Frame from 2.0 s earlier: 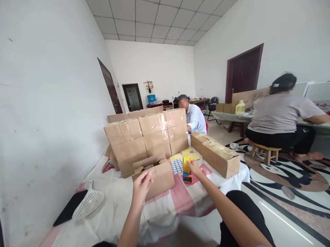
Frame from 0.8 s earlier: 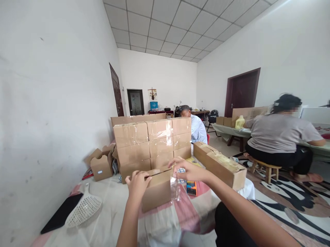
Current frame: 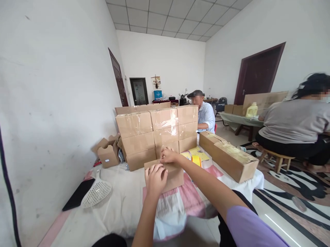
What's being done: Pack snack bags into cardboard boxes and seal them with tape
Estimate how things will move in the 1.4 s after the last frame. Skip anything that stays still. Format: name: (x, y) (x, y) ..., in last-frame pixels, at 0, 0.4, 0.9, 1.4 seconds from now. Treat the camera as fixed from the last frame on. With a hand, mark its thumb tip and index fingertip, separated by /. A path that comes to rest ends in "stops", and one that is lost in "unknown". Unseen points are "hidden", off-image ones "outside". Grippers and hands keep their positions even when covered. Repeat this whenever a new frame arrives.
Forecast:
small cardboard box: (236, 162) (236, 162) (236, 160) (228, 152)
left hand: (165, 170)/(167, 170) (166, 174)/(168, 172) (168, 176)/(169, 175) (165, 180)/(165, 181)
right hand: (160, 163)/(161, 159) (179, 162)/(178, 160) (241, 170)/(248, 163) (207, 167)/(210, 151)

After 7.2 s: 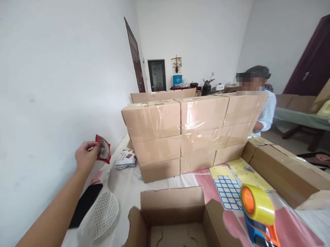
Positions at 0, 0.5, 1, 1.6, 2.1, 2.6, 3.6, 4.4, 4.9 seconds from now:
tape dispenser with yellow roll: (259, 215) (259, 215) (259, 215) (259, 215) (259, 215) (255, 217) outside (311, 232) outside

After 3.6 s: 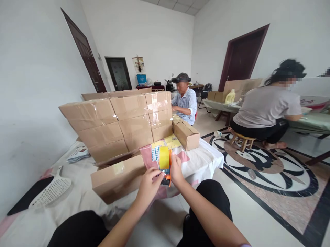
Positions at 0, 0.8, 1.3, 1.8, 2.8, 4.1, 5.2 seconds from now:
tape dispenser with yellow roll: (166, 165) (176, 152) (181, 153) (172, 172) (182, 159) (182, 162) (178, 168)
left hand: (164, 173)/(165, 176) (173, 179)/(173, 185) (179, 190)/(178, 188) (171, 180)/(161, 154) (178, 182)/(176, 185) (176, 183)/(173, 171) (174, 179)/(173, 180)
right hand: (170, 153)/(167, 158) (185, 144)/(182, 145) (191, 144)/(187, 145) (177, 158)/(172, 161) (179, 155)/(180, 154) (188, 149)/(182, 150) (183, 152)/(179, 156)

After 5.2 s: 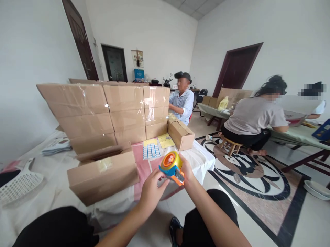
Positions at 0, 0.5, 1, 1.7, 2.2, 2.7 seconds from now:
left hand: (167, 180)/(166, 181) (170, 180)/(169, 168) (172, 177)/(169, 168) (172, 176)/(172, 170) (171, 177)/(171, 180) (169, 180)/(168, 184)

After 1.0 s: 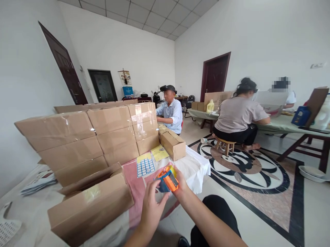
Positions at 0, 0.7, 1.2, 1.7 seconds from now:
left hand: (165, 190)/(161, 182) (164, 189)/(163, 183) (163, 190)/(163, 194) (161, 194)/(162, 199)

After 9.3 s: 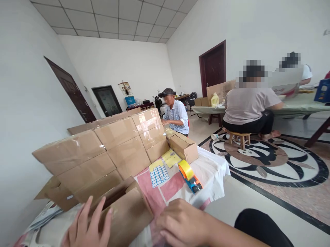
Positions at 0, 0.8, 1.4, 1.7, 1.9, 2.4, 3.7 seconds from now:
small cardboard box: (121, 216) (118, 221) (122, 215) (122, 217) (122, 216) (124, 217) (209, 152)
strip of clear tape: hidden (125, 203) (118, 203) (118, 204) (118, 204) (120, 201) (208, 142)
left hand: (105, 210)/(97, 194) (125, 222)/(114, 200) (125, 219)/(110, 197) (125, 220)/(122, 201) (125, 221)/(125, 205) (125, 222)/(127, 207) unknown
right hand: (159, 237)/(153, 231) (124, 197)/(127, 184) (116, 196)/(113, 190) (118, 198)/(113, 192) (118, 201)/(112, 178) (118, 193)/(133, 186) (218, 161)/(226, 150)

